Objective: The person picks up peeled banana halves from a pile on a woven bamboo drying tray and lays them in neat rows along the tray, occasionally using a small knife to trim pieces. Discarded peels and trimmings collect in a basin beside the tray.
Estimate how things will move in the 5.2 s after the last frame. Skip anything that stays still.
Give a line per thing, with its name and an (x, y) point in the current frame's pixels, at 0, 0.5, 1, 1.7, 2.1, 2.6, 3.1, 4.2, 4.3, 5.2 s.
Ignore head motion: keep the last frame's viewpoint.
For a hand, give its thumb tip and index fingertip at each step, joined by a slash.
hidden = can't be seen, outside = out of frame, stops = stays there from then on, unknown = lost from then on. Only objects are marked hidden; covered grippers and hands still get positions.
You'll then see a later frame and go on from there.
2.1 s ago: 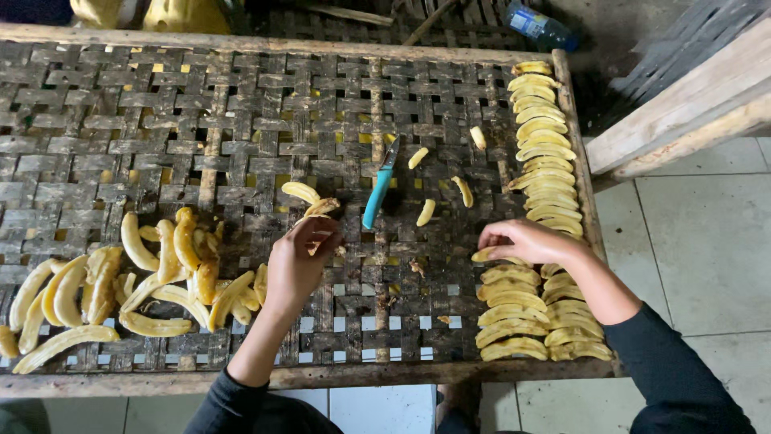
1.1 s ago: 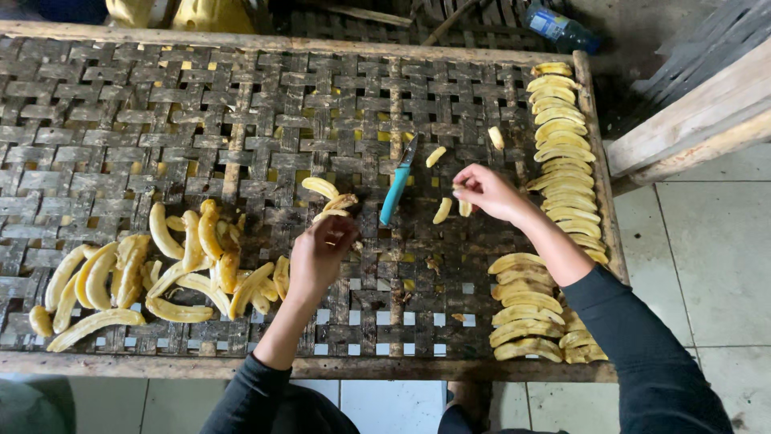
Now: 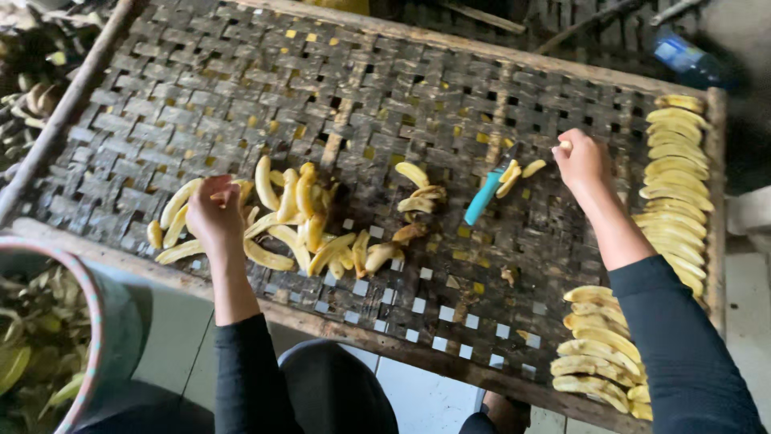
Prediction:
pale stubby banana piece: (564, 146) (522, 154) stops
bunch of peeled banana halves: (181, 207) (181, 207) (201, 200) (214, 154) (490, 194) (523, 237) (526, 237) (519, 256) stops
left hand: (235, 185)/(228, 179) (188, 174)/(156, 184) (234, 214)/(196, 189) (232, 162)/(222, 146) (465, 177)/(490, 177) (512, 219)/(511, 218) (519, 217)/(519, 214) (533, 229)/(528, 230) (530, 225)/(536, 229) (494, 219)/(502, 221)
right hand: (553, 142)/(561, 132) (516, 154)/(522, 144) (527, 161)/(528, 157) (500, 182)/(500, 168) (498, 208)/(510, 169) (578, 251)/(571, 230) (589, 281)/(587, 275) (603, 271)/(604, 265) (605, 263)/(605, 257) (543, 257)/(544, 229)

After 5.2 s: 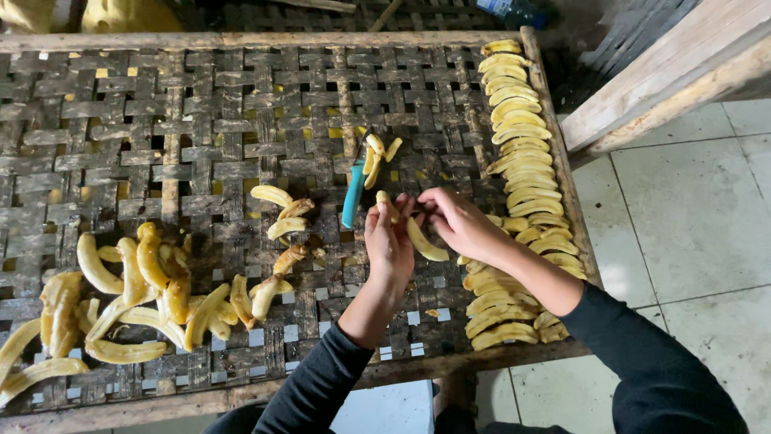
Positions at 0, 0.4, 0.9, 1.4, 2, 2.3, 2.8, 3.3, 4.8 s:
bunch of peeled banana halves: (416, 233) (413, 219) (478, 211) stops
small banana end piece: (384, 203) (380, 201) (402, 197) (344, 241) stops
peeled banana half: (17, 345) (17, 345) (17, 345) (17, 345) (29, 329) (31, 300) (382, 214) (481, 190) (477, 194)
long peeled banana half: (41, 370) (41, 370) (41, 370) (41, 370) (41, 370) (41, 370) (41, 370) (57, 369) (474, 181)
left hand: (381, 204)/(389, 203) (376, 202)/(383, 203) (394, 199)/(401, 191) (301, 213)/(295, 195) (74, 325)/(31, 335) (58, 297)/(31, 293) (191, 299)/(160, 270) (59, 370)/(39, 383) (206, 277)/(207, 266)
right hand: (431, 227)/(422, 201) (444, 237)/(428, 211) (472, 209)/(470, 203) (456, 181)/(452, 176) (419, 213)/(414, 208) (377, 223)/(364, 210) (401, 210)/(386, 203) (496, 186)/(489, 180) (484, 173)/(478, 169)

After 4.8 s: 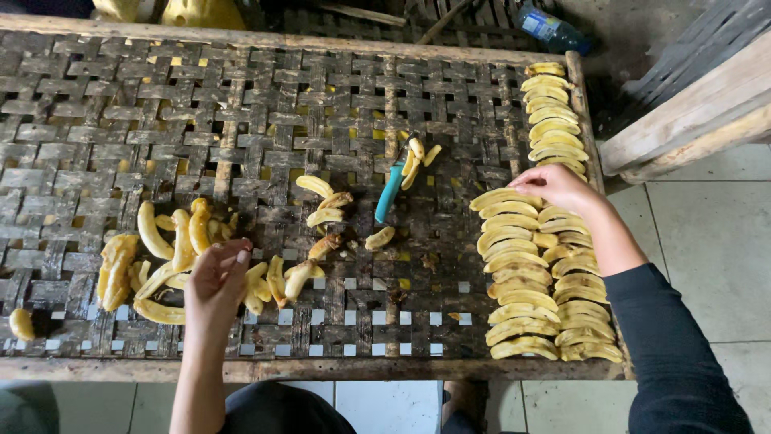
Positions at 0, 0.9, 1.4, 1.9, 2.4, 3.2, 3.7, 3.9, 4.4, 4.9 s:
peeled banana half: (155, 280) (169, 264) (318, 231) (496, 173) (495, 186) hidden hidden hidden hidden (503, 198)
long peeled banana half: (196, 287) (196, 287) (196, 287) (196, 289) (198, 305) (416, 233) stops
peeled banana half: hidden hidden hidden hidden (251, 285) (231, 261) (405, 197) (451, 175) (456, 180) (536, 160)
left hand: (244, 258)/(246, 248) (173, 274)/(148, 264) (311, 234)/(301, 216) (198, 285)/(171, 269) (202, 310)/(184, 295) (224, 260)/(221, 249) (328, 245)/(318, 217) (253, 235)/(237, 217) (324, 201)/(311, 182) (300, 189)/(297, 178)
right hand: (517, 190)/(511, 186) (460, 194)/(452, 187) (344, 232)/(320, 214) (501, 172)/(492, 167) (498, 183)/(490, 178) (417, 231)/(416, 221) (411, 200)/(399, 198) (454, 174)/(443, 179) (462, 179)/(448, 179) (546, 161)/(531, 154)

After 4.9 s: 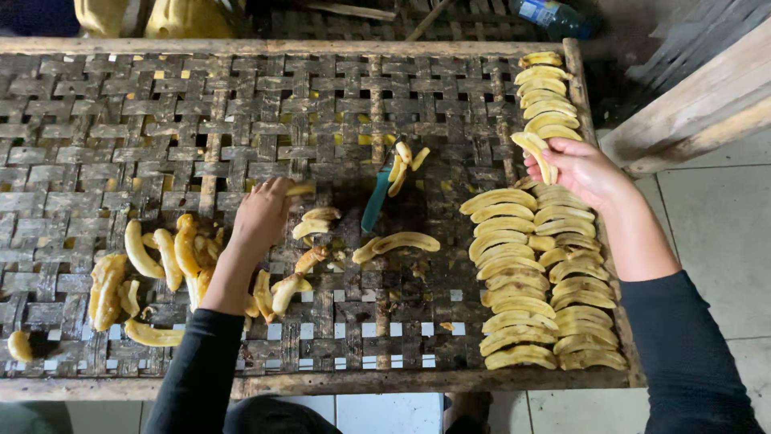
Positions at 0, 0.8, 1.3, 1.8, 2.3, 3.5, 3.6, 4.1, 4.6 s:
peeled banana half: (536, 153) (525, 156) (483, 170) (494, 173) hidden (494, 171) stops
short peeled banana half: (296, 189) (495, 189) stops
peeled banana half: hidden hidden hidden hidden hidden (237, 291) (250, 287) (444, 160) (496, 156)
left hand: (293, 195)/(290, 184) (493, 181)/(490, 179) (421, 194)/(420, 188) (301, 213)/(289, 198) (299, 273)/(275, 248) (240, 315)/(239, 294) (252, 298)/(239, 283) (281, 218)/(252, 196) (142, 262)/(132, 256)
right hand: (546, 154)/(531, 147) (529, 153)/(517, 150) (481, 169)/(473, 164) (497, 166)/(489, 160) (450, 170)/(443, 166) (355, 286)/(345, 280) (347, 283)/(329, 262) (457, 153)/(452, 147) (513, 153)/(509, 147)

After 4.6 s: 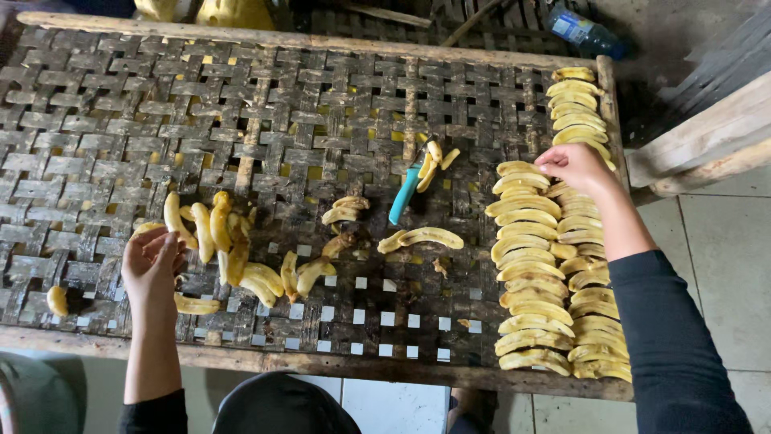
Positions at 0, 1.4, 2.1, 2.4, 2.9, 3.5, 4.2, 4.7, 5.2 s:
peeled banana half: (202, 231) (299, 184) (521, 155) (522, 156) (530, 157) (525, 157) stops
thick curved peeled banana: (173, 217) (173, 217) (173, 217) (174, 219) (167, 207) (244, 172) (409, 191) (450, 206) (317, 230)
left hand: (173, 237)/(164, 230) (287, 159)/(288, 151) (244, 217)/(237, 214) (171, 200)/(143, 207) (187, 200)/(163, 205) (246, 167)/(243, 154) (397, 185)/(401, 180) (440, 199)/(441, 195) (302, 218)/(301, 198)
right hand: (538, 166)/(534, 159) (313, 216)/(313, 183) (519, 152)/(516, 144) (515, 147)/(509, 143) (532, 145)/(530, 138) (525, 156)/(521, 149) (532, 158)/(533, 154) (467, 188)/(461, 173) (411, 201)/(417, 196)

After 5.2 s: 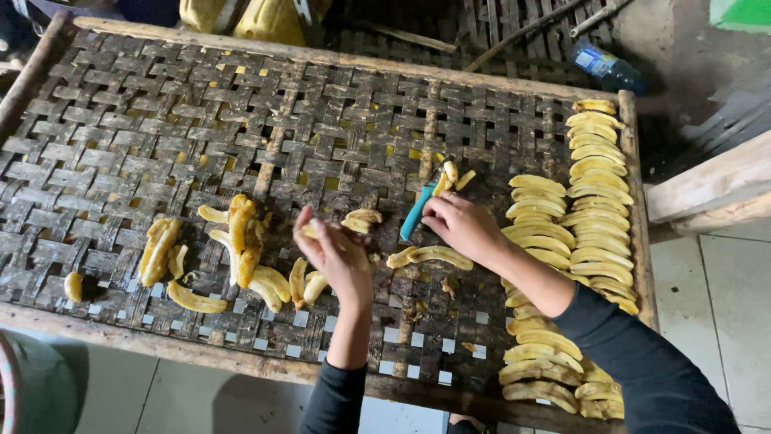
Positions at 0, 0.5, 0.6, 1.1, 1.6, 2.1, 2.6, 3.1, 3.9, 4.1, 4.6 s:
small knife with teal handle: (422, 205) (426, 183) (424, 189) (425, 260) (455, 191) (455, 192) (443, 202) (459, 191) (453, 226) (451, 237) (446, 267)
thick curved peeled banana: (331, 240) (362, 245) (369, 243) (386, 245) (411, 214) (435, 215) (421, 233) (441, 229) (375, 247) (372, 249) (391, 254)
thin pale banana sliver: hidden hidden hidden hidden hidden hidden hidden hidden (497, 193) (486, 204) (486, 204)
left hand: (317, 227)/(318, 208) (336, 225)/(346, 211) (342, 221)/(351, 201) (363, 228)/(375, 211) (391, 217)/(396, 189) (427, 218)/(421, 196) (398, 221)/(409, 201) (424, 214)/(422, 194) (343, 225)/(356, 215) (337, 227)/(350, 215) (360, 233)/(372, 220)
right hand: (425, 220)/(431, 215) (432, 210)/(443, 180) (429, 213)/(426, 189) (442, 265)/(435, 238) (415, 221)/(420, 217) (442, 225)/(445, 217) (464, 191)/(461, 181) (438, 226)/(435, 205) (435, 204)/(431, 198) (418, 253)/(404, 232) (433, 286)/(416, 260)

